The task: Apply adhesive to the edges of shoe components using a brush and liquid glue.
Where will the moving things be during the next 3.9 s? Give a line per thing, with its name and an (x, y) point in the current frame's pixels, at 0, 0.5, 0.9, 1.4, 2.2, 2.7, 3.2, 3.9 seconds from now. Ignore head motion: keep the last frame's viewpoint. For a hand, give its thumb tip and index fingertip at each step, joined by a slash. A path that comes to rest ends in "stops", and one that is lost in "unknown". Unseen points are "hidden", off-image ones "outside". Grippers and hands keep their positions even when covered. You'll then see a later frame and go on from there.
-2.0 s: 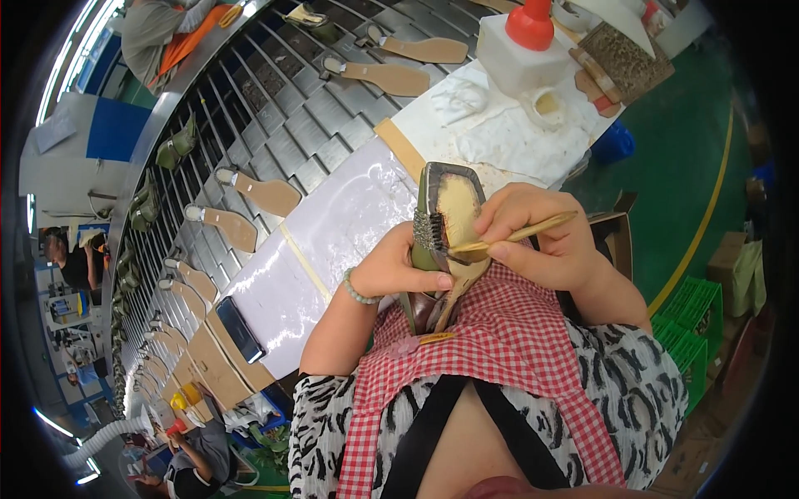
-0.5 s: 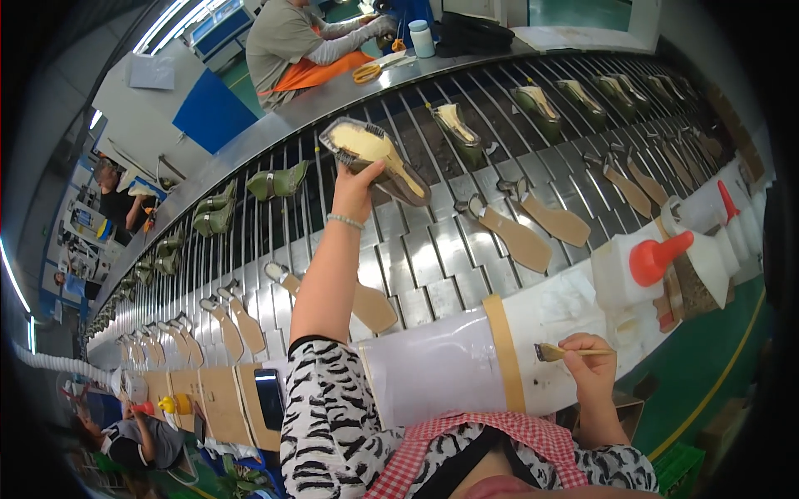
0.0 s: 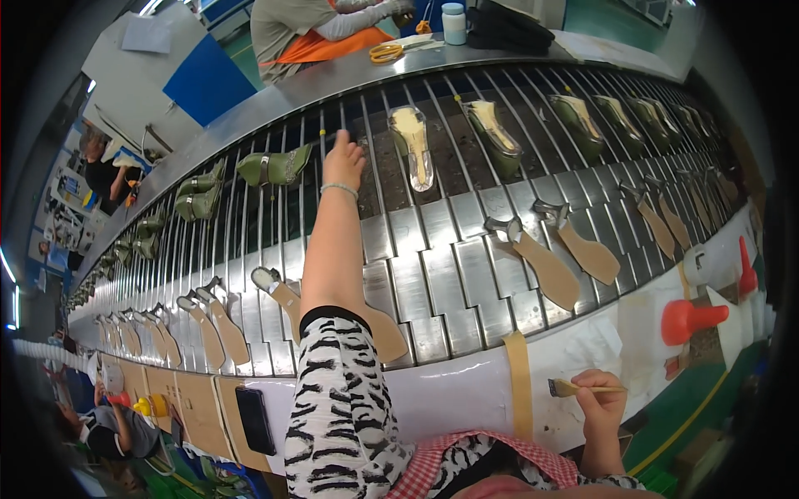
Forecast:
wooden glue brush: (587, 389) (592, 377) (612, 392) (659, 391) (636, 365) (643, 374) (652, 379) (520, 498)
green shoe on last: (275, 166) (252, 186) (291, 196) (443, 436) (414, 432) (427, 420) (454, 466) (477, 468)
left hand: (332, 132)/(338, 139) (259, 176)/(262, 182) (252, 224)/(256, 218) (448, 387)/(449, 333) (405, 436)/(403, 382) (444, 411)/(429, 381) (453, 439)/(452, 403) (480, 453)/(471, 435)
right hand: (578, 391)/(582, 384) (586, 381)/(590, 372) (611, 393)/(613, 387) (655, 390)/(660, 386) (632, 369)/(635, 365) (649, 372)/(645, 369) (658, 382)/(653, 377) outside/(507, 497)

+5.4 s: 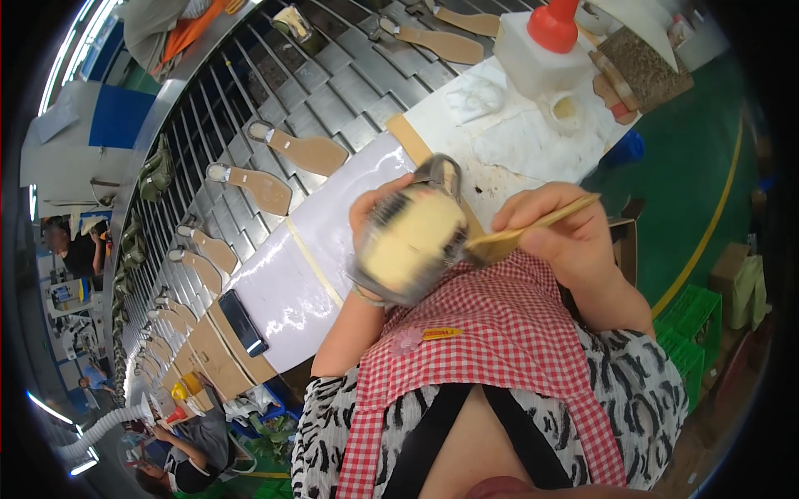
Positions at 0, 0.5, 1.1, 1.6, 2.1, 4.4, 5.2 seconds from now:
wooden glue brush: (531, 228) (519, 201) (506, 263) (517, 258) (528, 246) (538, 262) (556, 199)
green shoe on last: (412, 233) (441, 229) (448, 235) (453, 239) (460, 235) (464, 244) (314, 179)
left hand: (429, 229)/(397, 182) (445, 289)/(459, 216) unknown
right hand: (517, 249)/(510, 235) (519, 202)/(511, 190) (484, 270)/(485, 259) (498, 266)/(499, 256) (508, 256)/(509, 247) (518, 269)/(521, 263) (550, 206)/(554, 189)

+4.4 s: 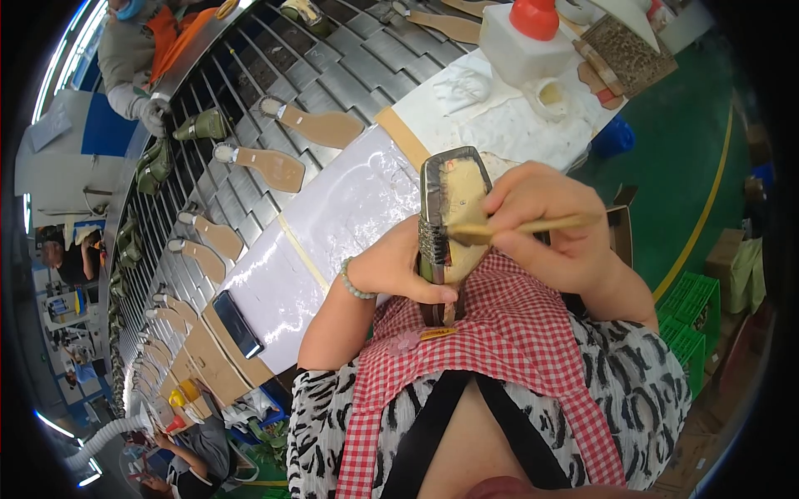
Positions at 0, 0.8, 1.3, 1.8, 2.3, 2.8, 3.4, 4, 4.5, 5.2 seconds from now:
wooden glue brush: (522, 227) (539, 174) (508, 160) (483, 160) (572, 152) (583, 125) (573, 127) (586, 130) (541, 242) (465, 286)
green shoe on last: (452, 228) (303, 170) (229, 57) (254, 59) stops
green shoe on last: (202, 126) (202, 126) (202, 126) (197, 130) (170, 169) (321, 255) (321, 213) (333, 263) (411, 278) (417, 280)
left hand: (449, 299)/(466, 235) (271, 157)/(290, 130) (244, 53)/(227, 51) (221, 137)/(187, 136) (127, 189)/(131, 171) (293, 221)/(297, 209) (343, 223)/(323, 195) (387, 272)/(331, 215) (446, 279)/(377, 239) (441, 281)/(386, 243)
right hand: (503, 236)/(504, 228) (533, 181)/(537, 164) (502, 162)/(506, 155) (481, 161)/(480, 154) (578, 149)/(577, 148) (589, 126)/(591, 123) (575, 128)/(578, 124) (593, 124)/(585, 133) (543, 245)/(530, 230) (451, 293)/(445, 280)

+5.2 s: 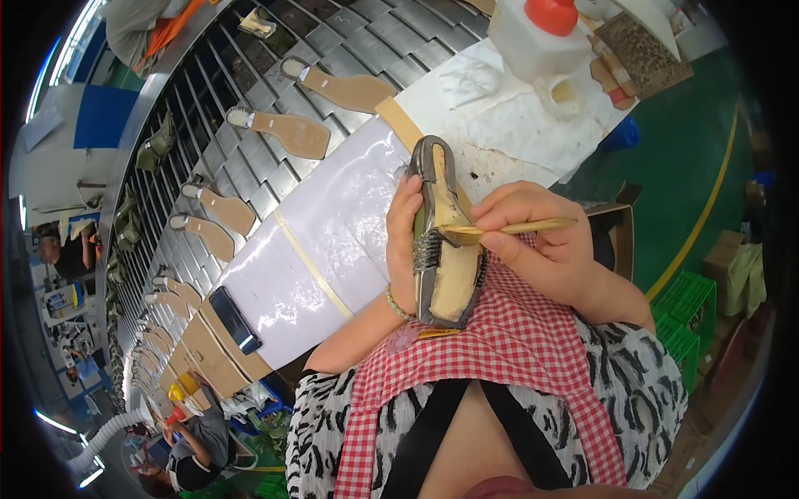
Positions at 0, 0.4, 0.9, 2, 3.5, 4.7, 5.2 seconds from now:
wooden glue brush: (506, 230) (507, 232) (508, 230) (514, 165) (514, 230) (524, 223) (508, 239)
green shoe on last: (444, 235) (446, 236) (446, 235) (388, 212) (445, 237) (452, 239) (444, 243)
left hand: (466, 238)/(415, 195) (469, 240)/(416, 196) (469, 241)/(417, 196) (388, 227)/(395, 179) (451, 289)/(462, 237) (454, 294)/(469, 239) (449, 297)/(465, 237)
right hand: (491, 238)/(486, 224) (490, 251)/(485, 237) (493, 240)/(490, 229) (528, 157)/(515, 147) (497, 248)/(493, 238) (504, 232)/(507, 223) (497, 254)/(495, 241)

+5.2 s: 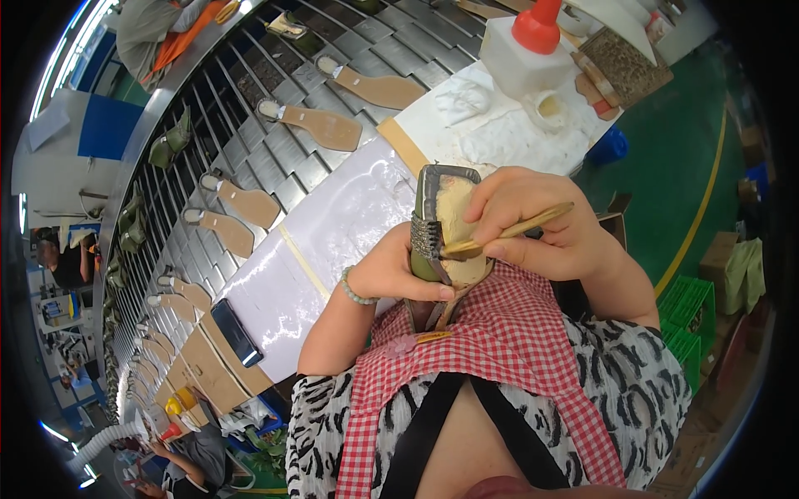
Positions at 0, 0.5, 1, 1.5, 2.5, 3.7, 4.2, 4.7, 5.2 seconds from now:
wooden glue brush: (506, 232) (528, 191) (516, 186) (470, 156) (449, 140) (559, 128) (564, 127) (570, 132) (522, 214)
green shoe on last: (446, 245) (429, 229) (238, 147) (216, 86) (246, 75) stops
green shoe on last: (171, 140) (171, 140) (171, 140) (171, 140) (172, 156) (329, 258) (303, 227) (334, 249) (393, 267)
left hand: (451, 296)/(465, 241) (431, 271)/(433, 211) (222, 146)/(229, 129) (228, 86)/(211, 81) (179, 147)/(184, 148) (343, 264)/(301, 222) (318, 249)/(307, 207) (378, 251)/(326, 209) (407, 262)/(372, 238)
right hand: (495, 247)/(493, 235) (518, 215)/(513, 201) (511, 193)/(510, 180) (465, 163)/(465, 151) (448, 142)/(452, 134) (558, 132)/(559, 126) (564, 131)/(566, 126) (576, 127)/(570, 133) (524, 219)/(517, 207)

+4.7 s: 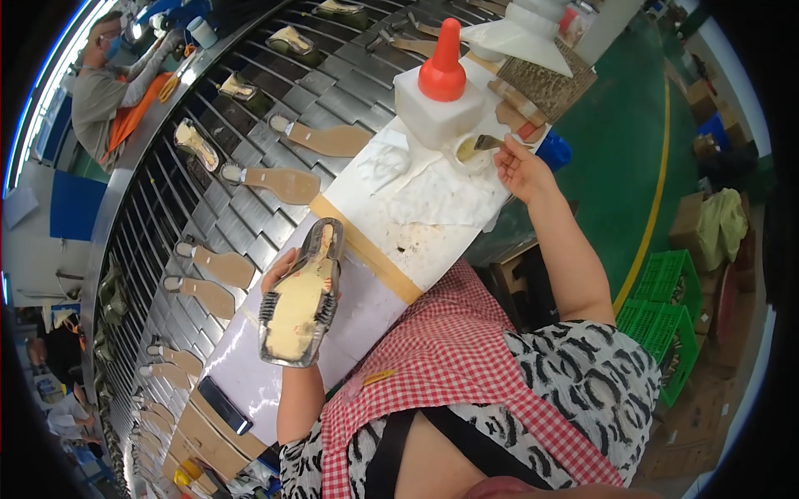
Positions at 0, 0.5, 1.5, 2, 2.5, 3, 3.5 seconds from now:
wooden glue brush: (502, 145) (457, 227) (399, 310) (405, 300) (406, 305) (399, 239) (375, 282)
green shoe on last: (303, 293) (357, 301) (361, 302) (365, 302) (364, 301) (305, 290) (344, 294)
left hand: (343, 290)/(291, 260) (372, 295)/(336, 279) (367, 297)/(342, 282) (369, 297)/(346, 284) (369, 296)/(344, 282) (278, 312)/(314, 255) (359, 340)/(367, 279)
right hand: (506, 138)/(503, 145) (461, 231)/(452, 222) (393, 326)/(387, 317) (399, 316)/(394, 308) (397, 316)/(390, 309) (401, 243)/(393, 232) (366, 289)/(358, 278)

